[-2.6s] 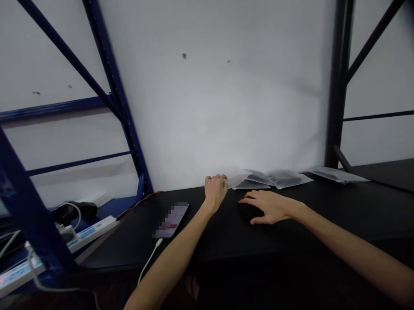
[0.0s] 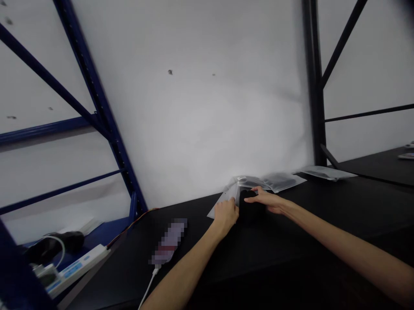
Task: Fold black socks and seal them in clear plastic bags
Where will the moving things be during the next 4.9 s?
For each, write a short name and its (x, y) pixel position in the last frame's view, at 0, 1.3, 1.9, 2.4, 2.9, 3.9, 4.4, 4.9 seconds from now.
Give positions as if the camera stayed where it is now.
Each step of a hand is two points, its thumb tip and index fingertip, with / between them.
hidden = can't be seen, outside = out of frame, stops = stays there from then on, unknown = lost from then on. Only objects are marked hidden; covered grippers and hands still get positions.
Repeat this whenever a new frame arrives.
black socks: (251, 202) (252, 191) (249, 197) (252, 197) (252, 196) (243, 203) (248, 204) (240, 203)
clear plastic bag with logo: (224, 201) (225, 195) (222, 199) (228, 196) (227, 195) (235, 205) (238, 205) (235, 203)
left hand: (234, 206)/(233, 205) (230, 199)/(230, 193) (231, 196)/(232, 188) (242, 201)/(245, 190) (246, 199)/(250, 191) (254, 206)/(262, 200) (246, 203)/(252, 190) (249, 207)/(246, 193)
right hand: (245, 200)/(247, 189) (253, 188)/(256, 186) (249, 196)/(251, 193) (248, 194)/(248, 194) (247, 194)/(248, 192) (245, 203)/(246, 198) (245, 195)/(245, 197) unknown

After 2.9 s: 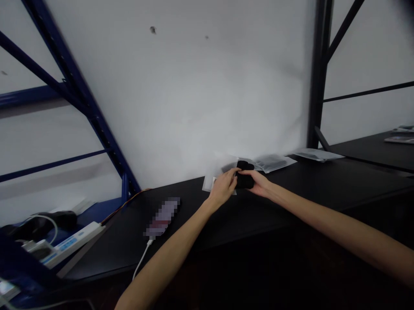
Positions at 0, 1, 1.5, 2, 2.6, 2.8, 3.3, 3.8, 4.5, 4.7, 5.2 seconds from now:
black socks: (243, 176) (234, 182) (239, 183) (231, 182) (228, 181) (227, 180) (224, 183) hidden hidden hidden (231, 171)
clear plastic bag with logo: (218, 175) (225, 184) (229, 183) (226, 182) (221, 181) (221, 181) (219, 184) (217, 187) (221, 183) (220, 183) (230, 171)
left hand: (236, 178)/(241, 170) (243, 184)/(252, 179) (236, 182)/(243, 169) (239, 186)/(237, 172) (230, 185)/(234, 182) (226, 184)/(232, 183) (231, 188)/(234, 186) (238, 187)/(237, 185) (238, 180)/(238, 178) (238, 179)/(238, 177) (230, 173)/(231, 172)
right hand: (238, 174)/(239, 171) (235, 182)/(237, 178) (236, 175)/(236, 176) unknown

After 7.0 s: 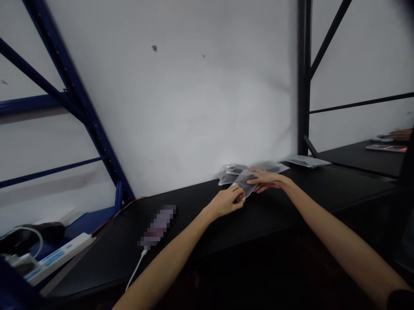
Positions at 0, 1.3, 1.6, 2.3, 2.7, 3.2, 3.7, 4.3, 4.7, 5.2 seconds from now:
black socks: (245, 183) (257, 166) stops
clear plastic bag with logo: (244, 183) (257, 167) stops
left hand: (244, 201)/(245, 199) (239, 199)/(236, 192) (236, 198)/(229, 191) stops
right hand: (246, 183)/(248, 173) (260, 166)/(266, 160) (237, 194)/(234, 191) (236, 197)/(231, 192) stops

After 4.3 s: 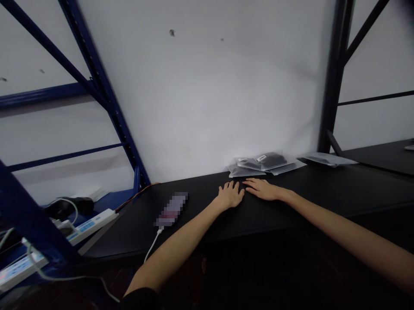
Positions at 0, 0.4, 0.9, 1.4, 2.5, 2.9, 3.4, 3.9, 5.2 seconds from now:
black socks: (272, 160) (272, 160) (272, 160) (272, 160) (272, 160) (270, 160) (254, 166) (248, 172) (239, 170)
clear plastic bag with logo: (272, 161) (272, 161) (272, 161) (272, 161) (272, 161) (270, 160) (253, 166) (247, 172) (239, 170)

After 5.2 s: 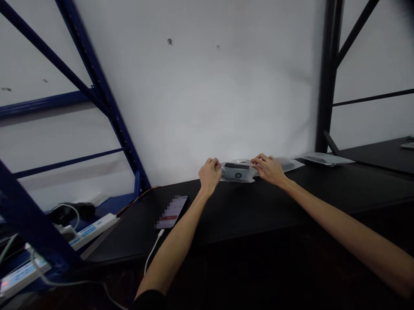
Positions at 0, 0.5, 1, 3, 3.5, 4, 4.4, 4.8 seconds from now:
black socks: (237, 171) (236, 170) (241, 175) (220, 164) (224, 170) (231, 173) (233, 173) (240, 174)
clear plastic bag with logo: (237, 172) (236, 172) (241, 175) (247, 172) (274, 182) (281, 191) (306, 194) (306, 194)
left hand: (218, 166)/(220, 167) (217, 165)/(218, 166) (230, 168)/(233, 167) (219, 167)/(224, 167) (218, 174)/(220, 177) (222, 175)/(225, 177) (225, 172)/(229, 172) (239, 180)/(234, 171)
right hand: (253, 165)/(251, 164) (258, 162)/(258, 163) (255, 165)/(257, 168) (260, 162)/(262, 163) (300, 180)/(297, 183) (273, 196)/(266, 189) (275, 183)/(271, 180) (244, 174)/(237, 168)

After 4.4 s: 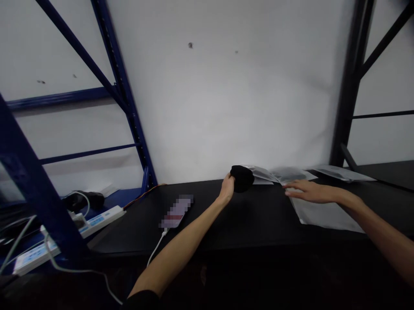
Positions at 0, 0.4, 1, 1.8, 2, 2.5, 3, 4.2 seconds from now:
black socks: (242, 178) (250, 180) (255, 192) (250, 190) (253, 190) (252, 197) (253, 199) (256, 200)
left hand: (234, 176)/(238, 177) (248, 186)/(243, 176) (237, 184)/(241, 175) (224, 176)/(226, 169) (233, 183)/(231, 176) (232, 179)/(238, 185) (238, 191)/(239, 194) (246, 201)/(251, 193)
right hand: (286, 193)/(282, 189) (254, 180)/(247, 173) (270, 181)/(263, 184) (269, 178)/(265, 177) (269, 177)/(266, 176) (278, 191)/(280, 195) (275, 195)/(272, 198) (281, 178)/(275, 173)

